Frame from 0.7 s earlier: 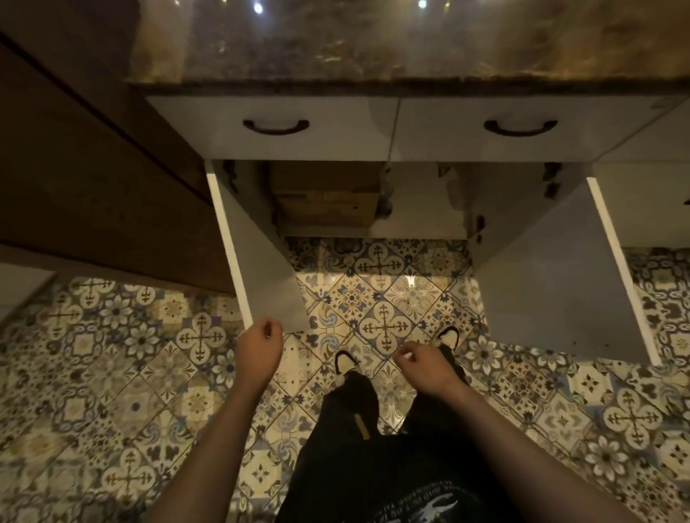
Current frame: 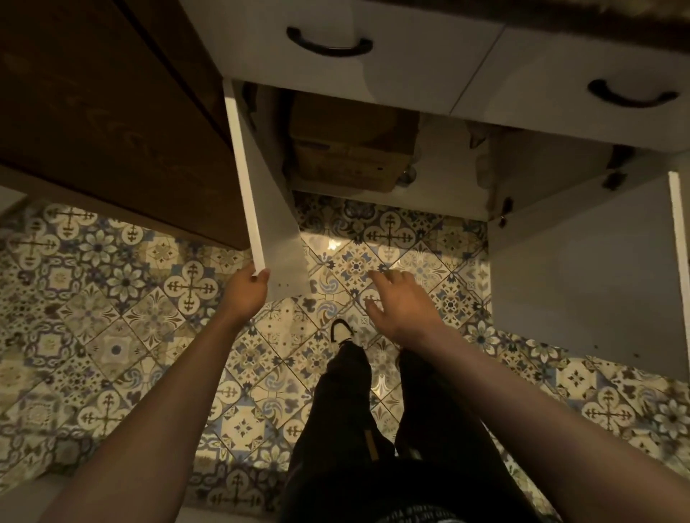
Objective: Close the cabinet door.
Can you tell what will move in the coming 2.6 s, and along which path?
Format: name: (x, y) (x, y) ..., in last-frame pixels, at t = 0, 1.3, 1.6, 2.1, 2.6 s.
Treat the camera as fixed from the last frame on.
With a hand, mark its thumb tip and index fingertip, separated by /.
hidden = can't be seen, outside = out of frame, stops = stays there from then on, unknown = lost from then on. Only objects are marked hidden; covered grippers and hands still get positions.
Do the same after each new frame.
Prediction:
white cabinet door: (264, 199) (382, 149) (386, 144) (382, 128) (364, 127)
white cabinet door: (595, 275) (612, 273) (599, 273) (553, 246) (528, 192)
left hand: (266, 268)/(267, 265) (415, 146)/(413, 144) (419, 134)/(411, 141) (411, 127)/(394, 118) (368, 174)/(360, 140)
right hand: (371, 295)/(376, 264) outside/(670, 322) (662, 311)/(634, 319) (569, 276)/(549, 286) (508, 178)/(496, 191)

